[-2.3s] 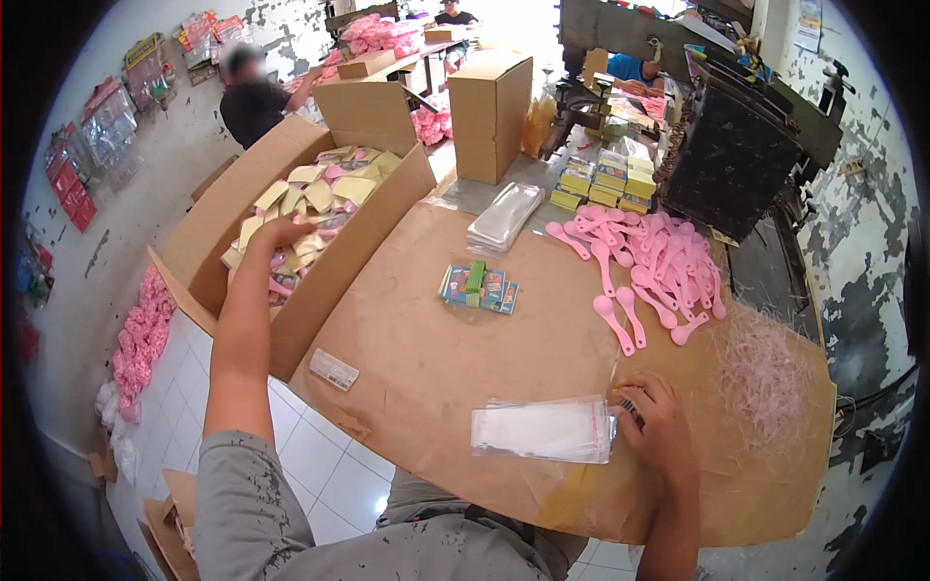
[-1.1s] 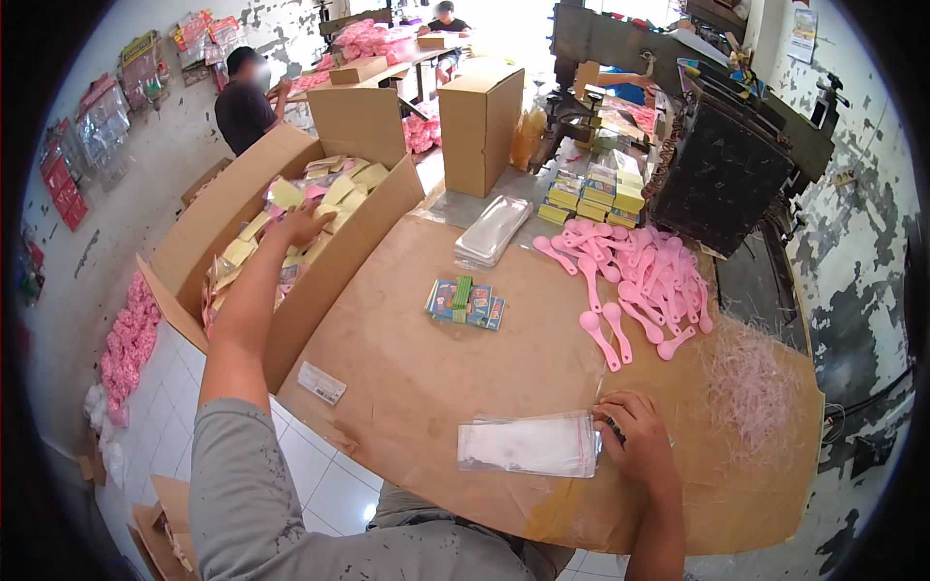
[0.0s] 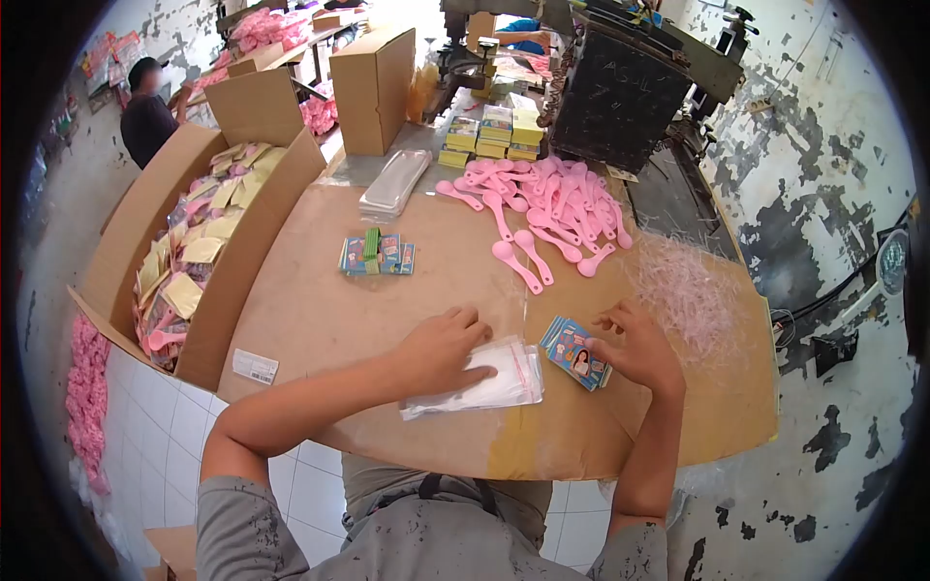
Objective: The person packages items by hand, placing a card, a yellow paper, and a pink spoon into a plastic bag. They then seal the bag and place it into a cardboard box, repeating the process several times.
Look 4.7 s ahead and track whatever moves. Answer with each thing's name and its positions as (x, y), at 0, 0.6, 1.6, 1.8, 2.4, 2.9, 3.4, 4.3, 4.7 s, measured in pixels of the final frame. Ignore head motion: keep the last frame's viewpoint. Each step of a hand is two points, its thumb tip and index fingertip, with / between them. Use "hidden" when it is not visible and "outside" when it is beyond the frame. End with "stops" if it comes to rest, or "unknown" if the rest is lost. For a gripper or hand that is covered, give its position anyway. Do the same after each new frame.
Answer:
clear plastic bag: (477, 379) (470, 376) (470, 382) (466, 379) (459, 362) (465, 376) (468, 382) (467, 369) (462, 368)
blue picture card with yellow back: (575, 350) (580, 343) (504, 353) (474, 371) (466, 355) (468, 372) (474, 382) (468, 365) (464, 370)
pink plastic spoon: (516, 264) (516, 264) (516, 264) (516, 264) (534, 306) (523, 334) (480, 371) (480, 358) (459, 391)
left hand: (488, 367)/(485, 339) (476, 353)/(478, 341) (487, 355)/(493, 308) (481, 345)/(487, 306) (478, 326)/(482, 300) (486, 341)/(496, 332) (489, 350)/(505, 336) (483, 379)/(505, 332) (477, 345)/(498, 321)
right hand: (593, 345)/(601, 329) (598, 334)/(596, 322) (519, 337)/(516, 324) (516, 340)/(512, 328) (558, 289)/(552, 290) (552, 309)/(536, 298) (511, 342)/(490, 301) (515, 336)/(513, 319) (504, 326)/(497, 304)

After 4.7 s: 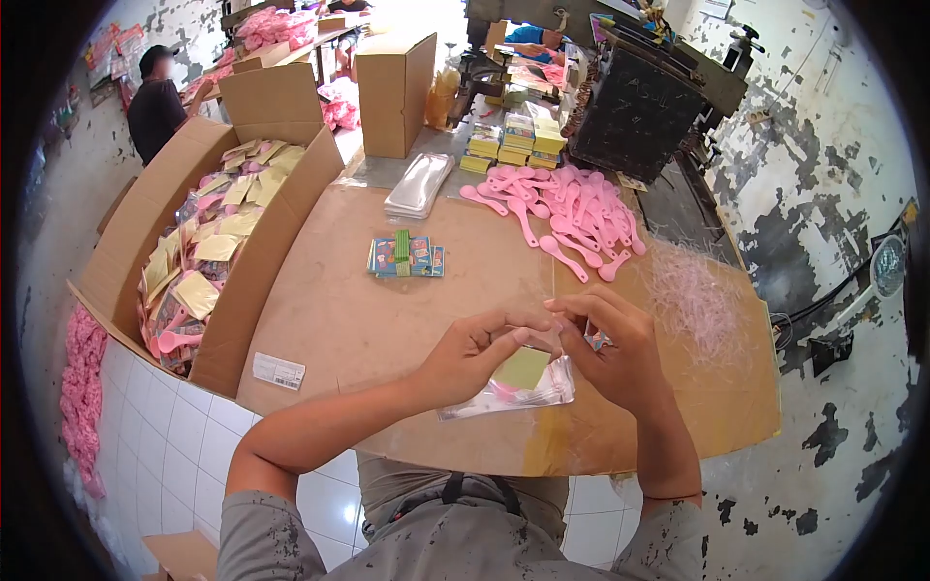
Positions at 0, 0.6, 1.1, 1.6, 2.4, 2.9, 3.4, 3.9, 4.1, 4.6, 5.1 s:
clear plastic bag: (520, 366) (514, 376) (517, 369) (513, 356) (515, 351) (515, 347) (523, 357) (532, 356) stops
pink plastic spoon: (507, 389) hidden hidden (526, 337) (528, 327) (529, 322) hidden hidden hidden hidden hidden
left hand: (530, 343)/(548, 321) (519, 343)/(527, 322) (521, 329)/(534, 312) (516, 318)/(524, 301) (519, 323)/(528, 302) (515, 318)/(521, 302) (520, 324)/(525, 313) (517, 326)/(520, 317) stops
right hand: (561, 324)/(556, 303) (536, 337)/(536, 315) (634, 300)/(636, 298) (727, 332)/(729, 305) (750, 278)/(737, 261) (712, 296)/(719, 276) (541, 333)/(535, 318) (559, 332)/(550, 325) stops

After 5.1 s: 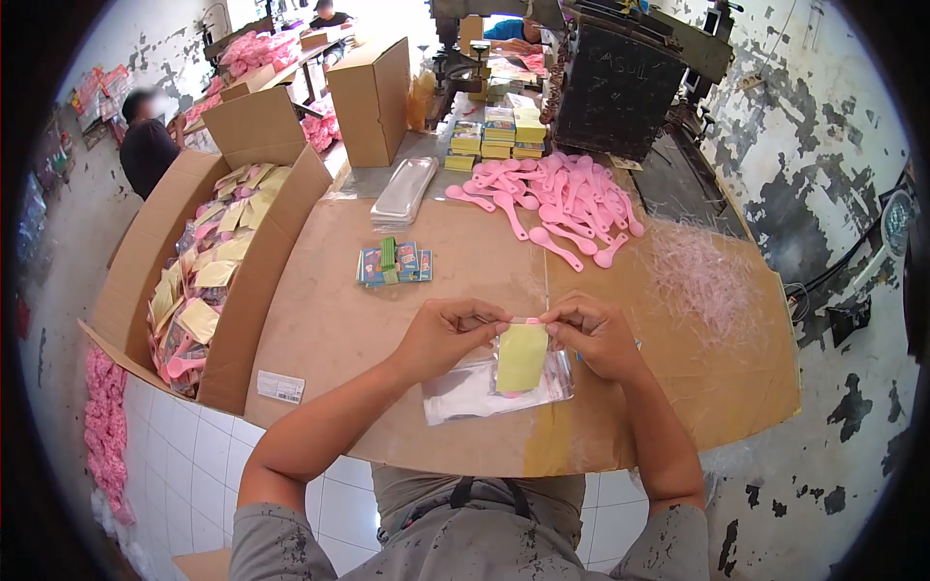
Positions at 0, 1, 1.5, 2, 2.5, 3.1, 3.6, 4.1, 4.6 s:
clear plastic bag: (520, 357) (299, 168) hidden hidden hidden hidden hidden hidden hidden
blue picture card with yellow back: (520, 357) (293, 170) hidden hidden hidden hidden hidden hidden hidden
clear plastic bag: (496, 392) (496, 392) (496, 382) (496, 379) (496, 372) (480, 367) (471, 362) (490, 372) (491, 360)
blue picture card with yellow back: (598, 345) (598, 345) (601, 340) (561, 345) (562, 324) (527, 369) (530, 358) (536, 343) (501, 338)
left hand: (499, 328)/(506, 316) (313, 220)/(328, 193) (508, 359)/(507, 340) (498, 344)/(498, 338) (507, 338)/(509, 319) (493, 327)/(495, 322) (483, 303)/(486, 289) (507, 338)/(510, 304) (508, 343)/(513, 305)
right hand: (550, 330)/(541, 319) (593, 308)/(591, 288) (610, 336)/(610, 316) (572, 338)/(567, 324) (573, 319)/(566, 300) (540, 362)/(529, 349) (545, 347)/(534, 330) (552, 331)/(546, 307) (532, 340)/(530, 321)

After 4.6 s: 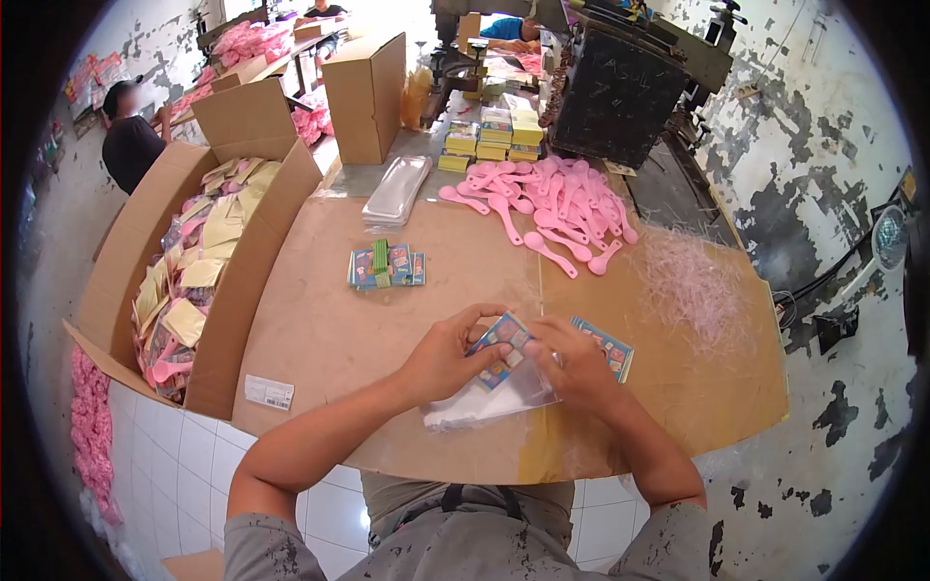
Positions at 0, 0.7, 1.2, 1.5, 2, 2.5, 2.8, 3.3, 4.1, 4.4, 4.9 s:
clear plastic bag: (491, 372) (484, 360) (484, 367) (485, 370) (485, 369) (483, 370) (484, 373) (483, 367) (484, 397) (512, 384) (500, 400)
blue picture card with yellow back: (500, 349) (483, 354) (485, 361) (486, 365) (486, 365) (485, 368) (487, 371) (488, 360) (487, 402) (517, 389) (496, 407)
pile of pink plastic spoons: (555, 202) (550, 203) (519, 223) (511, 234) stops
pink plastic spoon: hidden hidden hidden hidden hidden hidden hidden (550, 307) (485, 388) (524, 380) (513, 367)
left hand: (505, 352)/(509, 313) (496, 344)/(504, 328) (497, 349)/(506, 333) (497, 354)/(508, 333) (499, 355)/(509, 335) (499, 355)/(507, 336) (500, 354)/(507, 339) (502, 342)/(508, 329) (508, 356)/(525, 342) (501, 367)/(520, 325) (509, 365)/(520, 323)
right hand: (530, 350)/(527, 330) (585, 178)/(597, 171) (527, 226)/(546, 215) (597, 231)/(585, 233) (690, 243)/(674, 259) (687, 279)/(677, 268) (604, 295)/(602, 278) (560, 293)/(569, 248) (538, 343)/(530, 342) (550, 349)/(543, 339) (533, 330)/(531, 308)

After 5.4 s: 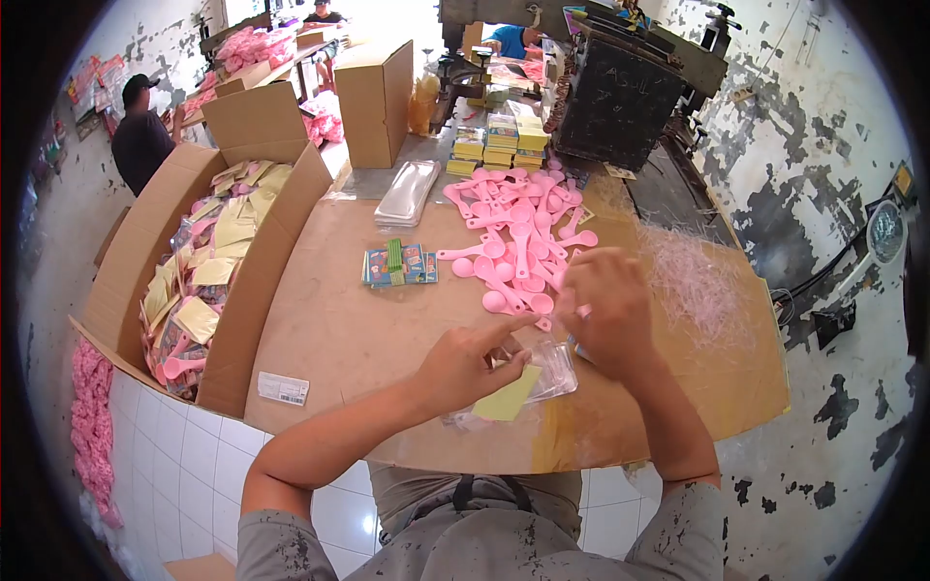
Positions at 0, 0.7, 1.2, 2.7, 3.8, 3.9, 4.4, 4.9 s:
clear plastic bag: (506, 389) (522, 368) (523, 354) (533, 341) hidden hidden hidden hidden
blue picture card with yellow back: (506, 392) (522, 369) (523, 355) (533, 342) hidden hidden hidden hidden
clear plastic bag: (509, 387) (509, 387) (509, 387) (509, 387) (510, 381) (508, 381) (499, 372) (498, 361)
blue picture card with yellow back: (605, 346) (605, 346) hidden hidden (604, 343) (605, 340) (558, 348) (577, 330)
left hand: (519, 359)/(530, 317) (523, 334)/(533, 320) (514, 326)/(525, 317) (516, 321)/(522, 306) (514, 365)/(512, 345) (513, 362)/(511, 343) (503, 336)/(503, 326) (504, 328)/(512, 306)
right hand: (565, 302)/(567, 289) (705, 299)/(702, 278) (550, 336)/(542, 320) (556, 349)/(548, 329) (612, 338)/(612, 321) (613, 332)/(612, 317) (570, 345)/(561, 336) (584, 327)/(578, 308)

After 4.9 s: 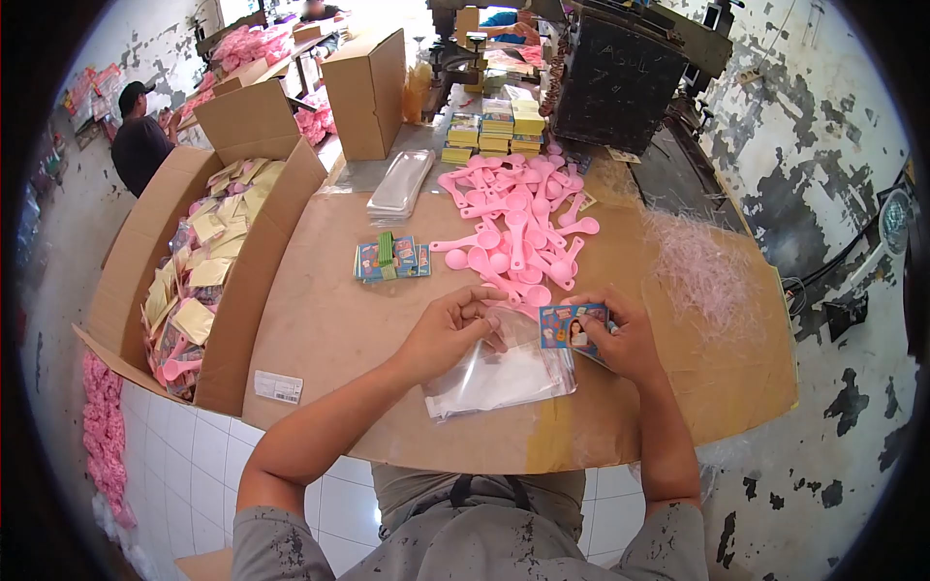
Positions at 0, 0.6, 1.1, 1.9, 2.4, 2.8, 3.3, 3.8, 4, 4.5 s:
clear plastic bag: (488, 359) (494, 357) (491, 373) (499, 380) (498, 378) (495, 373) (489, 367) (484, 362) (479, 377) (480, 384)
blue picture card with yellow back: (573, 325) (571, 325) (567, 319) (555, 352) (534, 344) (503, 363) (498, 357) (493, 351) (489, 366) (482, 392)
pink plastic spoon: (588, 298) (588, 298) (588, 298) (588, 298) (588, 298) (588, 298) (571, 299) (543, 313) (530, 334) (465, 380)
left hand: (496, 324)/(504, 299) (495, 319)/(508, 300) (500, 334)/(519, 312) (518, 370)/(531, 328) (516, 359)/(527, 321) (513, 347)/(525, 322) (507, 341)/(516, 321) (507, 334)/(514, 314) (510, 340)/(520, 323) (509, 351)/(531, 336)
right hand: (582, 321)/(575, 301) (580, 319)/(573, 298) (577, 316)/(572, 294) (564, 340)/(556, 316) (555, 329)/(555, 300) (566, 327)/(553, 315) (601, 296)/(595, 286) (593, 302)/(576, 302) (577, 314)/(562, 306) (556, 334)/(529, 310)

